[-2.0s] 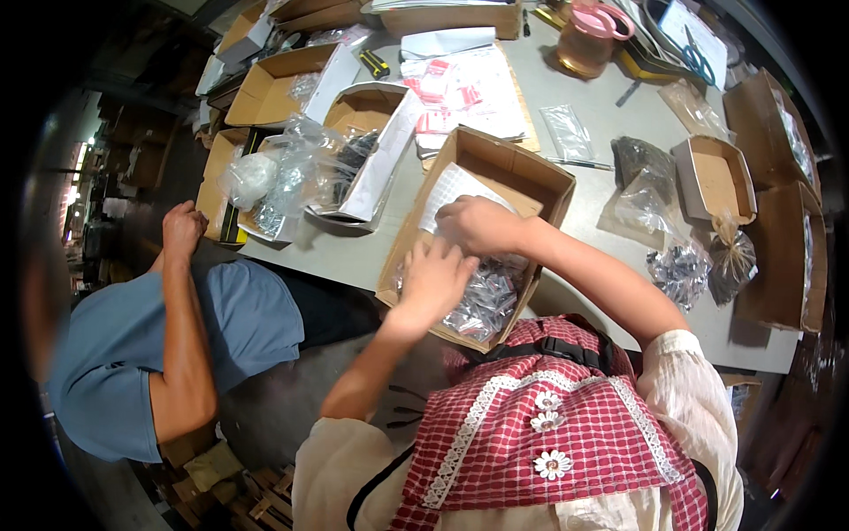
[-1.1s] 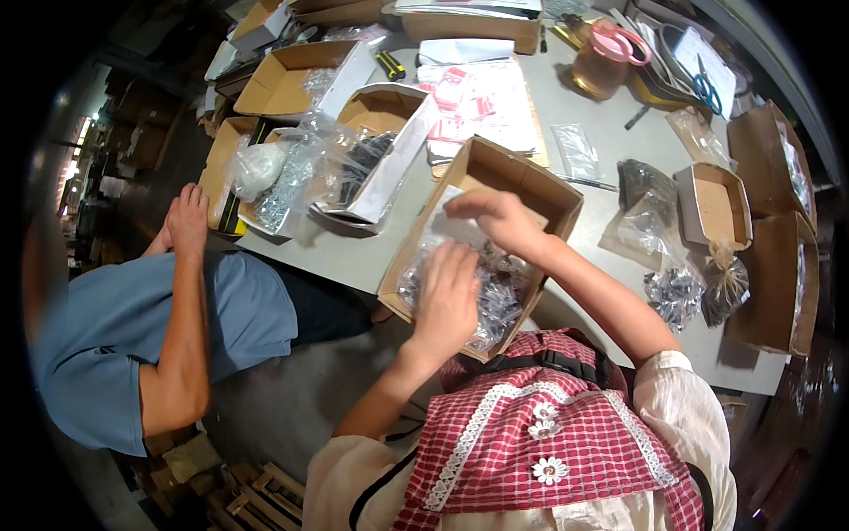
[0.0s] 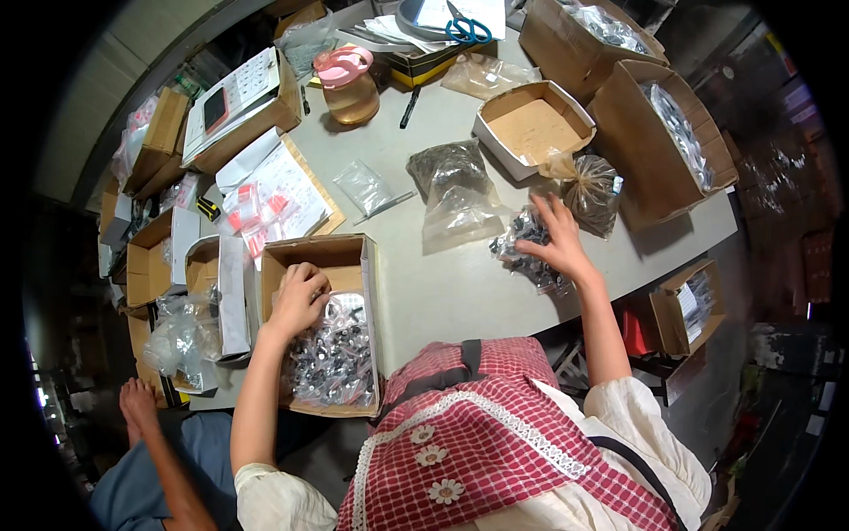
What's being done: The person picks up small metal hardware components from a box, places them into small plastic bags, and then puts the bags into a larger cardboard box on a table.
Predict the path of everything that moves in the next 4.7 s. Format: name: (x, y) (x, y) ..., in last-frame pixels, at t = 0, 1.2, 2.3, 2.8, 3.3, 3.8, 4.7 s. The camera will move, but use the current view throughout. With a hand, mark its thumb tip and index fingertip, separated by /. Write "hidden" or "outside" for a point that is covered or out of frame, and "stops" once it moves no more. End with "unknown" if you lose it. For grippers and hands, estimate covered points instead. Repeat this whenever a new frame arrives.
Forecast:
white printed paper slip: (334, 304) (325, 326) stops
large bunch of small hardware packets: (532, 244) (346, 247) (319, 289) stops
small bunch of hardware packets: hidden (457, 278) (457, 278) (457, 278) (458, 257) (256, 331) hidden
few small hardware packets: hidden (511, 289) (511, 289) (511, 289) (511, 289) (511, 289) (502, 272)
left hand: (324, 300)/(323, 288) (340, 348)/(344, 322) (335, 348)/(344, 322) (338, 351)/(344, 322) (329, 346)/(324, 305) (333, 345)/(339, 317) (312, 330)/(309, 314)
right hand: (517, 246)/(534, 203) (336, 264)/(330, 241) (375, 286)/(353, 227) (531, 267)/(539, 227) (465, 284)/(463, 247) (366, 273)/(371, 257) (498, 286)/(516, 247)

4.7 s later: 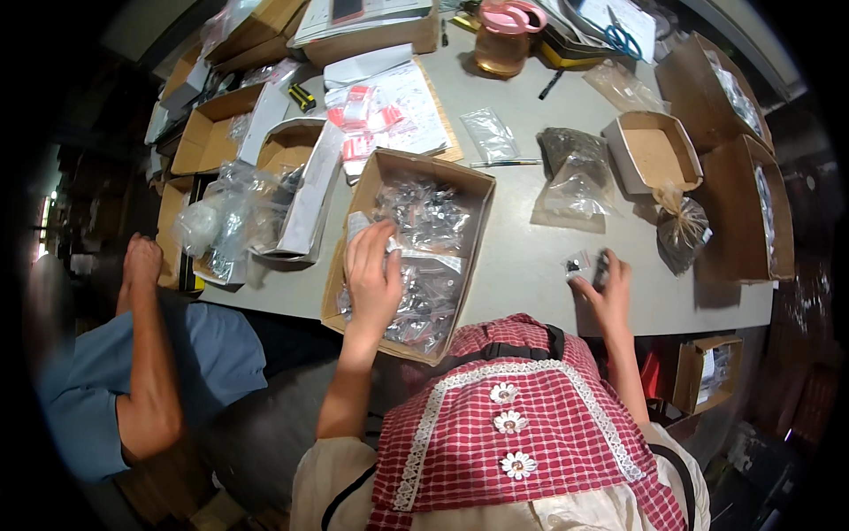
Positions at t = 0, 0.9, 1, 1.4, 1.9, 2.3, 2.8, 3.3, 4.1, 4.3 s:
white printed paper slip: (409, 251) (382, 257) (390, 255) (411, 241) stops
small clear zip packet of metal parts: hidden hidden hidden hidden (427, 191) (432, 229) (446, 261) (449, 279) (433, 257) hidden
left hand: (394, 253)/(397, 235) (386, 260)/(396, 249) (390, 265)/(403, 256) (419, 214)/(424, 201) (431, 197)/(422, 190) (442, 225)/(422, 223) (460, 282)/(431, 270) (450, 304)/(418, 288) (453, 248)/(423, 258) (413, 240)/(393, 237)
right hand: (577, 281)/(606, 251) (528, 249)/(520, 233) (540, 270)/(531, 257) (544, 279)/(539, 273) stops

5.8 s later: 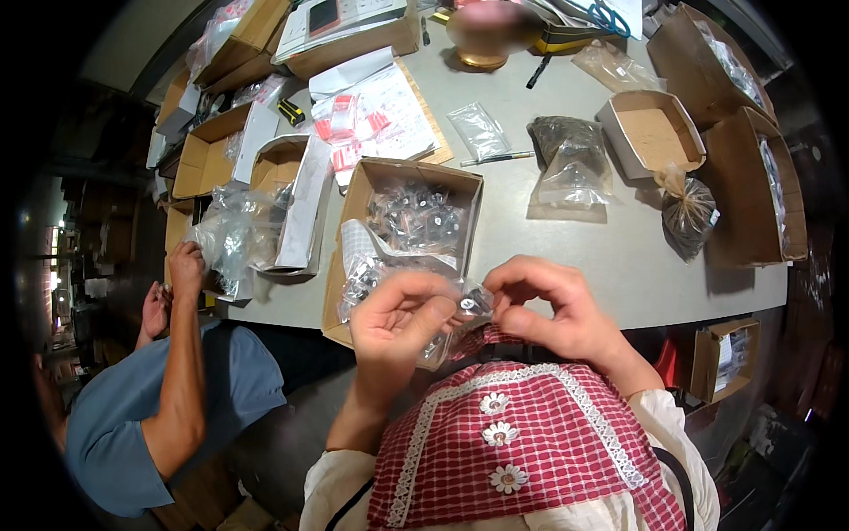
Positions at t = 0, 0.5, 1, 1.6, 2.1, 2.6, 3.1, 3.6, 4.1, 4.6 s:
small clear zip packet of metal parts: (474, 304) (488, 298) (488, 315) (476, 324) (477, 299) (471, 301) hidden hidden hidden hidden
small clear zip packet of metal parts: hidden hidden hidden hidden hidden hidden hidden (396, 201) (488, 264) (492, 275)
left hand: (445, 304)/(447, 290) (457, 306)/(454, 275) (463, 316)/(470, 306) (458, 336)/(472, 330) (456, 324)/(456, 313) (450, 318)/(450, 314) (398, 279)/(392, 279) (393, 207)/(392, 208) (459, 273)/(459, 262) (475, 283)/(478, 276)
right hand: (503, 314)/(493, 292) (505, 318)/(511, 310) (499, 332)/(505, 324) (493, 341)/(493, 321) (494, 327)/(498, 312) (483, 329)/(486, 318) (533, 279)/(527, 266) (526, 284)/(518, 269) (498, 286)/(497, 263) (513, 296)/(512, 281)

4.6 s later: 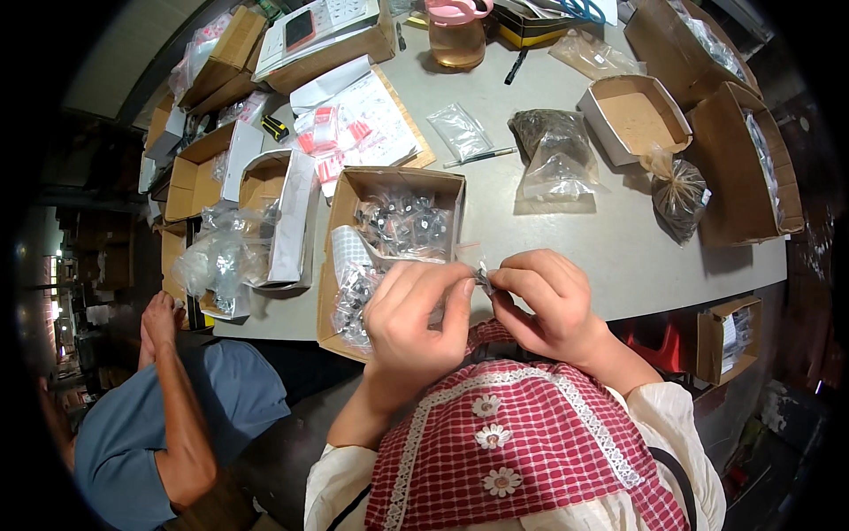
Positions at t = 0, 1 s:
right hand: (501, 293)/(498, 278) (494, 314)/(485, 291)

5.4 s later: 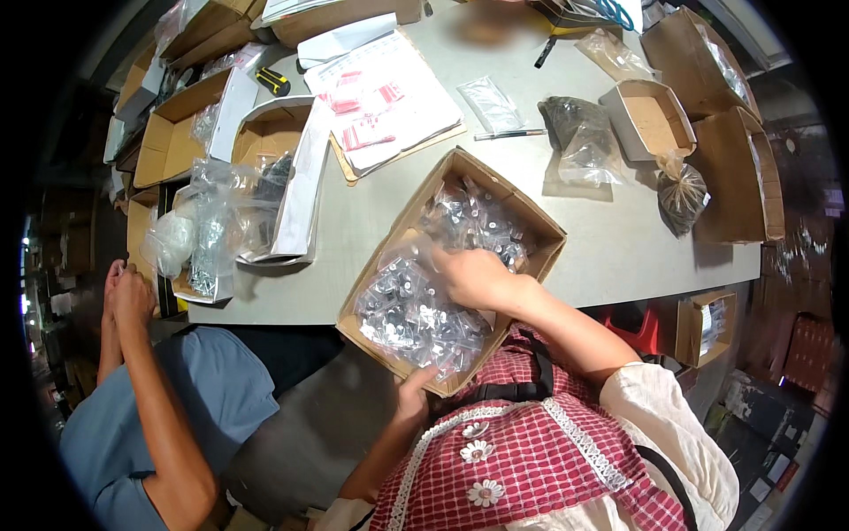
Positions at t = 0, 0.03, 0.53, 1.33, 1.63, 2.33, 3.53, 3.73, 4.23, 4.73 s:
shallow brown cardboard box of hardware packets: (451, 271) (452, 269) (444, 271) (599, 270) (638, 264) (628, 260) (576, 204) stops
white printed paper slip: (424, 250) (426, 250) (606, 209) stops
open clear bag of dark screws: (581, 143) (581, 143) (581, 143) (581, 143) (581, 143) (595, 115) (411, 286) (409, 286) (382, 272) (381, 271)
empty brownish plastic bag: (614, 56) (614, 56) (614, 56) (614, 56) (614, 56) (614, 56) (608, 54) (605, 52) (707, 184) (655, 352)
left hand: (430, 368)/(431, 343) (430, 369)/(430, 343) (419, 368)/(420, 345) (536, 344)/(530, 322) (585, 267)/(561, 240) (545, 105)/(548, 118) (379, 335)/(387, 337) (375, 333)/(382, 331) (350, 312)/(357, 294) (371, 252)/(381, 243)
right hand: (444, 284)/(428, 241) (446, 284)/(428, 243) (522, 215)/(518, 195) (686, 292)/(663, 247) (679, 309)/(669, 270) (668, 300)/(664, 271) (606, 75)/(614, 71) (608, 69)/(607, 65) (691, 217)/(695, 199) (647, 370)/(647, 359)

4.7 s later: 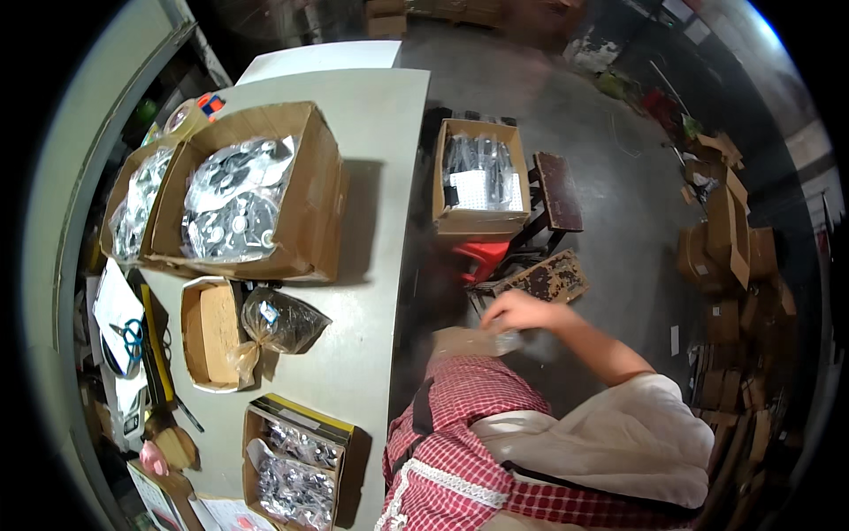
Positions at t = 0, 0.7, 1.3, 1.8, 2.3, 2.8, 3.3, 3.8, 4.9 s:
shallow brown cardboard box of hardware packets: (297, 467) (297, 467) (294, 462) (306, 460) (302, 458) (295, 441) (258, 454) stops
knotted brownish bag of dark parts: (280, 323) (280, 323) (280, 323) (280, 323) (280, 323) (280, 323) (280, 323) (273, 322) (248, 344)
left hand: outside outside outside outside outside outside outside outside (312, 501)/(280, 508)
right hand: (499, 333)/(487, 327) (409, 308)/(389, 302) (287, 400)/(285, 384) (328, 399)/(314, 378) (319, 402)/(310, 387) (345, 401)/(338, 394) (323, 435)/(325, 433) (296, 345)/(281, 340) (277, 455)/(258, 441)

